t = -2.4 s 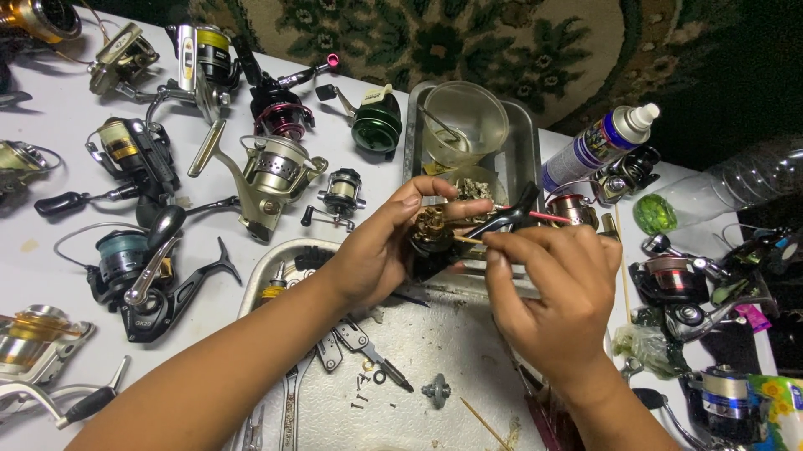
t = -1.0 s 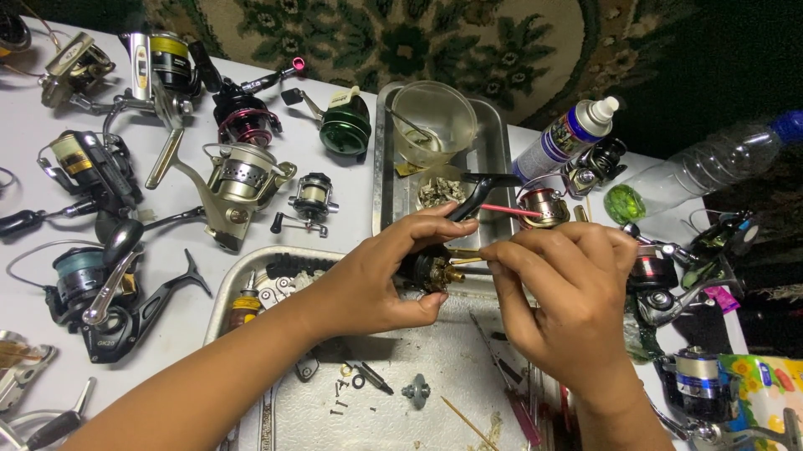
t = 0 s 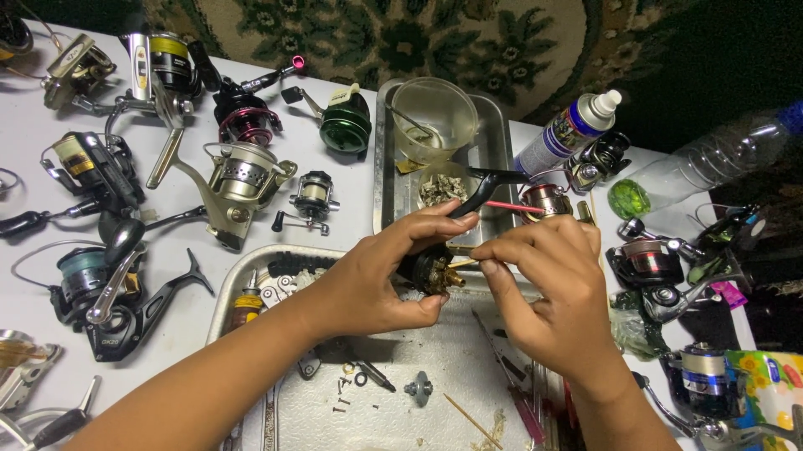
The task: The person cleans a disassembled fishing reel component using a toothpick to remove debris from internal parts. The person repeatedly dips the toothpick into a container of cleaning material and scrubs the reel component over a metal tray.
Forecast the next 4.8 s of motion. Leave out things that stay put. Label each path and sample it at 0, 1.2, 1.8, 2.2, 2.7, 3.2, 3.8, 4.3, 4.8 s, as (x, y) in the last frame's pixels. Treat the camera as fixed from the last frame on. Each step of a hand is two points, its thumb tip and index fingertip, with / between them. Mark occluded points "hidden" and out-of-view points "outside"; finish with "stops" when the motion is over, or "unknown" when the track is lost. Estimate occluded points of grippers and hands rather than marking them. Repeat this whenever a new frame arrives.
black fishing reel body: (429, 266) (426, 267) (426, 268) (428, 268) (430, 266) (425, 259) (421, 244) (421, 213) (428, 222)
wooden toothpick: (465, 263) (461, 262) (461, 262) (470, 264) (459, 271) (474, 254) (474, 252) (480, 236) (479, 230)
left hand: (443, 302)/(466, 229) (439, 304)/(461, 225) (439, 303)/(459, 224) (443, 308)/(460, 235) (445, 303)/(459, 233) (444, 298)/(453, 216) (444, 279)/(444, 210) (435, 235)/(440, 184) (423, 227)/(446, 184)
right hand: (483, 260)/(477, 259) (481, 260)/(473, 256) (479, 260)/(472, 257) (491, 263)/(482, 260) (480, 269)/(470, 264) (495, 255)/(491, 253) (495, 249)/(493, 244) (499, 250)/(496, 234) (497, 245)/(491, 229)

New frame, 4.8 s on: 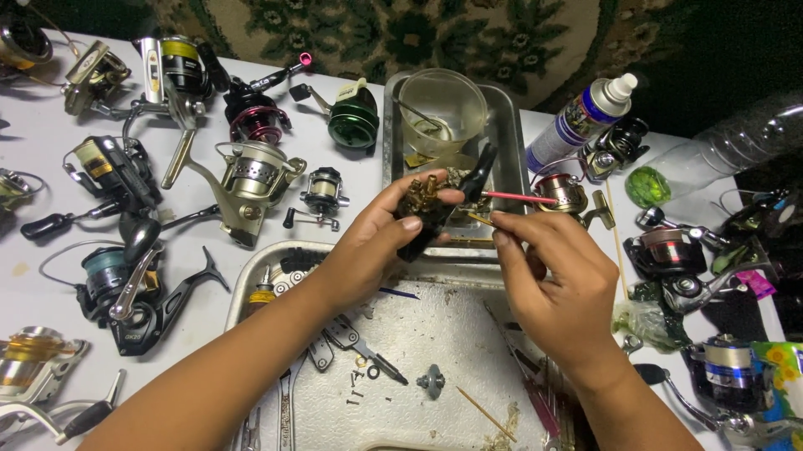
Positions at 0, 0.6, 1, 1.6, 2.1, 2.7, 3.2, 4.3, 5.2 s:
black fishing reel body: (429, 213) (438, 224) (438, 223) (429, 217) (420, 227) (421, 228) (423, 229) (412, 219) (419, 224)
wooden toothpick: (481, 219) (465, 230) (467, 231) (486, 227) (473, 228) (465, 229) stops
left hand: (423, 217)/(447, 173) (436, 240)/(465, 192) (451, 250)/(463, 191) (453, 242)/(451, 179) (449, 239)/(439, 175) (453, 240)/(428, 162) (453, 236)/(429, 160) (444, 230)/(427, 172) (449, 235)/(434, 181)
right hand: (500, 234)/(493, 218) (488, 242)/(482, 227) (488, 241)/(481, 230) (507, 237)/(498, 229) (496, 241)/(489, 228) (489, 246)/(480, 229) (483, 245)/(472, 224) (489, 235)/(479, 222) (485, 238)/(475, 223)

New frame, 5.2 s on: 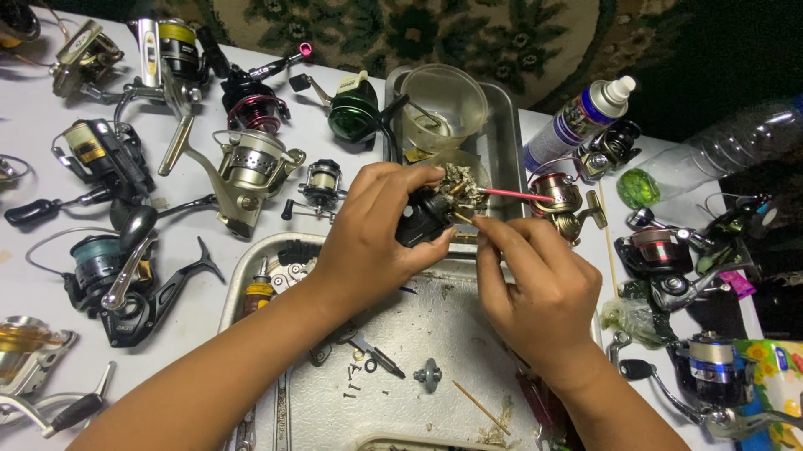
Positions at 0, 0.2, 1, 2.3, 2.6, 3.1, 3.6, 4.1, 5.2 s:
black fishing reel body: (423, 217) (423, 216) (427, 218) (405, 201) (401, 199) (400, 197) (401, 196) (386, 180) (423, 194)
wooden toothpick: (464, 218) (464, 219) (458, 225) (500, 186) (490, 182) (469, 191) (472, 191) (484, 188) hidden
left hand: (452, 228)/(440, 174) (453, 229)/(441, 173) (452, 225)/(441, 179) (443, 221)/(405, 156) (433, 213)/(390, 150) (428, 210)/(391, 149) (428, 211)/(388, 148) (406, 190)/(363, 140) (388, 192)/(410, 152)
right hand: (488, 232)/(479, 217) (487, 231)/(480, 222) (482, 248)/(473, 224) (522, 204)/(516, 188) (514, 197)/(504, 179) (475, 199)/(478, 189) (476, 196)/(487, 195) (485, 194)/(504, 190) (534, 199)/(522, 190)

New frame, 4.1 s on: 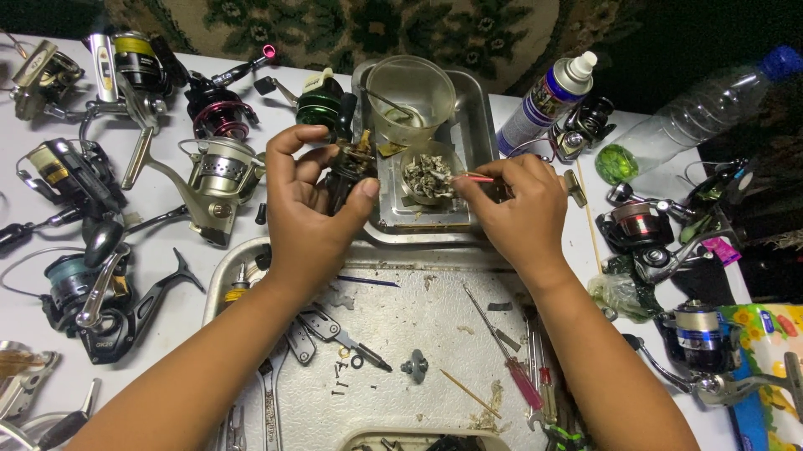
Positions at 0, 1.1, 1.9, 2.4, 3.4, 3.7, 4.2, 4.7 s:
black fishing reel body: (349, 177) (391, 188) (375, 191) (371, 192) (400, 194) (400, 194) (398, 192) (374, 185)
wooden toothpick: (457, 177) hidden (536, 247) (531, 263) (557, 180) (556, 177) (551, 186) (537, 195)
left hand: (369, 184)/(323, 138) (356, 189)/(377, 146) (377, 222)/(379, 155) (389, 226)/(377, 152) (369, 175)/(399, 159) (368, 173)/(401, 157) (376, 186)/(391, 159) (376, 177)/(384, 156)
right hand: (457, 183)/(478, 177) (499, 183)/(489, 175) (476, 232)/(481, 192) (466, 248)/(471, 207) (508, 158)/(496, 147) (505, 159)/(491, 147) (505, 161)/(494, 148) (485, 172)/(471, 154)

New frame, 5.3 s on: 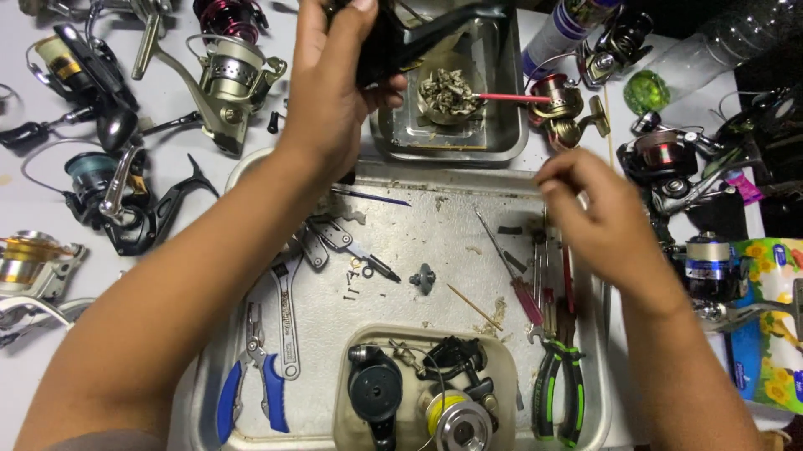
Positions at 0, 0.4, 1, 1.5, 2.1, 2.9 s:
black fishing reel body: (380, 44) (408, 108) (420, 146) stops
wooden toothpick: (505, 184) (472, 222) (516, 120) (481, 138) (465, 145) (465, 146)
left hand: (370, 14)/outside (412, 120)/(395, 24) (420, 183)/(431, 99) (428, 188)/(427, 109) (425, 186)/(446, 95) (420, 187)/(449, 94)
right hand: (548, 187)/(535, 186) (497, 222)/(493, 218) (560, 128)/(556, 113) (517, 143)/(521, 132) (496, 143)/(494, 137) (491, 146)/(493, 142)

